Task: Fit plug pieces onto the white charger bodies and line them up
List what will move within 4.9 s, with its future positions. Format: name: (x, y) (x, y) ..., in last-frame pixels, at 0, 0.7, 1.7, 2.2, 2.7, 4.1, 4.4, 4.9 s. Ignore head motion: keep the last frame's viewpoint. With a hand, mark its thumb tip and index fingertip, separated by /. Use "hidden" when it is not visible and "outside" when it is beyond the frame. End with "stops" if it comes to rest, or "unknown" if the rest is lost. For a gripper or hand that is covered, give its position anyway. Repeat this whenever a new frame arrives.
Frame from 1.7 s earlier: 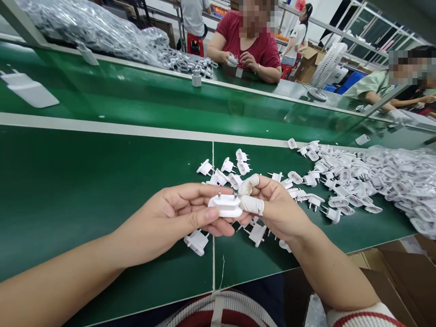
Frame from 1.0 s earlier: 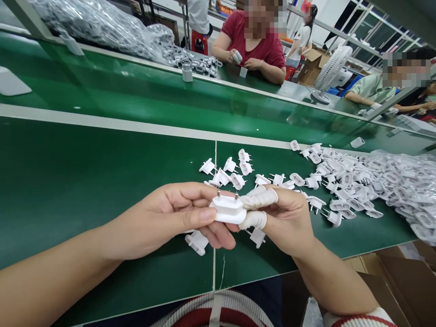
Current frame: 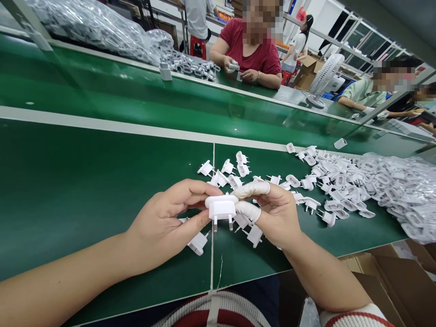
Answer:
white two-pin plug piece: (221, 207) (214, 215) (217, 219) (213, 217) (214, 214) (240, 194) (255, 175) (241, 192)
white charger body: (340, 144) (340, 144) (340, 144) (340, 144) (340, 144) (340, 144) (340, 144) (306, 139)
left hand: (222, 208)/(220, 199) (223, 219)/(214, 215) (211, 221)/(215, 231) (217, 222)/(209, 225) (218, 224)/(202, 222) (252, 176)/(244, 200) (263, 131)/(259, 132) (283, 144)/(279, 132)
right hand: (233, 208)/(239, 196) (233, 219)/(230, 235) (234, 225)/(231, 236) (234, 221)/(235, 232) (235, 221)/(237, 234) (249, 192)/(244, 186) (259, 175)/(258, 168) (243, 202)/(242, 197)

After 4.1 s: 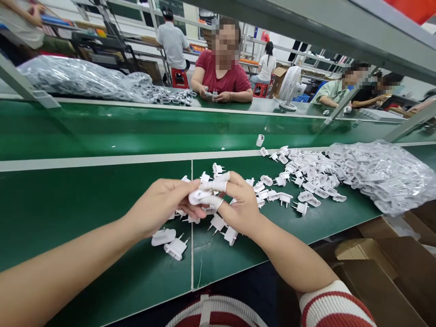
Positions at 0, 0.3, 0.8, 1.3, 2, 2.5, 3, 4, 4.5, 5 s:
white two-pin plug piece: (198, 196) (212, 179) (211, 196) (221, 176) (196, 198) (172, 218) (136, 227) (142, 233) (138, 235) (153, 225)
white charger body: (260, 140) (260, 140) (252, 142) (206, 141) (142, 237) (141, 237) (137, 239) (139, 238) (134, 241) (126, 246)
left hand: (205, 179)/(206, 201) (226, 141)/(225, 142) (256, 148)/(251, 138) (205, 145)/(203, 131) (155, 241)/(163, 220) (161, 237)/(167, 218) (155, 238)/(161, 229) (155, 237)/(161, 232) (155, 236)/(156, 237) (156, 239)/(159, 233)
right hand: (206, 194)/(201, 189) (215, 178)/(216, 172) (215, 204)/(213, 200) (219, 178)/(216, 174) (193, 201)/(199, 191) (173, 221)/(172, 209) (153, 228)/(133, 226) (156, 225)/(142, 234) (154, 227)/(142, 239) (160, 225)/(142, 219)

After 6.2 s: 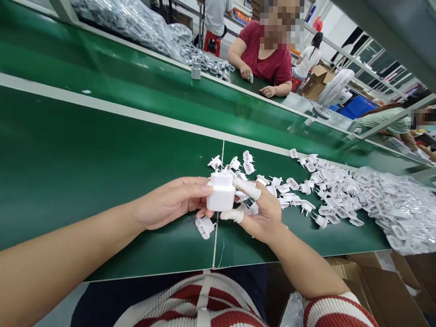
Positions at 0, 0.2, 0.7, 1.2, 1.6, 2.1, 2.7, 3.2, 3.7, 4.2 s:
white two-pin plug piece: (221, 179) (221, 192) (227, 204) (228, 205) (231, 200) (235, 192) (237, 188) (226, 192) (238, 184) (231, 195)
white charger body: (220, 197) (220, 194) (216, 189) (216, 196) (211, 199) (215, 194) (219, 191) (219, 201) (221, 189) (213, 196)
left hand: (219, 186)/(222, 204) (218, 204)/(231, 185) (213, 203)/(225, 173) (217, 204)/(225, 184) (221, 209)/(227, 187) (222, 206)/(219, 176) (217, 201)/(216, 173) (221, 210)/(224, 187) (214, 198)/(222, 177) (214, 201)/(223, 180)
right hand: (220, 214)/(234, 180) (230, 202)/(232, 182) (234, 201)/(232, 186) (235, 204)/(228, 192) (231, 205)/(230, 188) (233, 207)/(236, 180) (239, 197)/(235, 174) (230, 200)/(225, 183) (238, 194)/(243, 170) (231, 209)/(239, 185)

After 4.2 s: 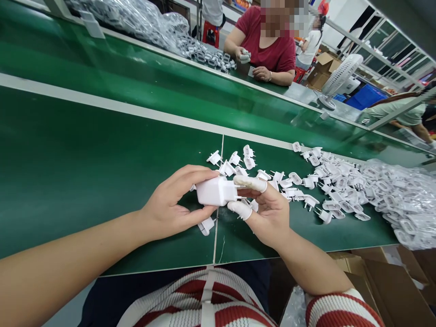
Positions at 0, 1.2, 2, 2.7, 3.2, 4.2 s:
white two-pin plug piece: (230, 191) (214, 170) (218, 182) (228, 192) (193, 112) (7, 34)
white charger body: (211, 192) (206, 183) (205, 189) (211, 198) (198, 120) (30, 56)
left hand: (213, 197)/(221, 175) (213, 194)/(209, 162) (213, 196)/(214, 169) (214, 198)/(223, 179) (201, 124)/(184, 111) (205, 128)/(189, 112)
right hand: (230, 205)/(238, 180) (254, 176)/(232, 176) (246, 184)/(235, 184) (231, 201)/(226, 187) (242, 180)/(247, 195) (254, 179)/(249, 182)

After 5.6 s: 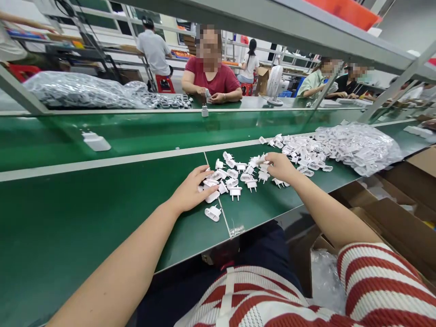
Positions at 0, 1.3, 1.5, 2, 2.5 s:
white two-pin plug piece: (263, 163) (228, 166) (227, 163) (225, 164) (215, 174)
white two-pin plug piece: hidden (195, 173) (192, 176) (196, 183) hidden
left hand: (217, 186)/(215, 173) (199, 164)/(196, 170) (205, 170)/(202, 175) (212, 177)/(210, 175) (212, 176)/(211, 172)
right hand: (262, 165)/(258, 167) (238, 171)/(232, 171) (238, 170)/(225, 164) (223, 170)/(219, 158) (220, 178)/(215, 162)

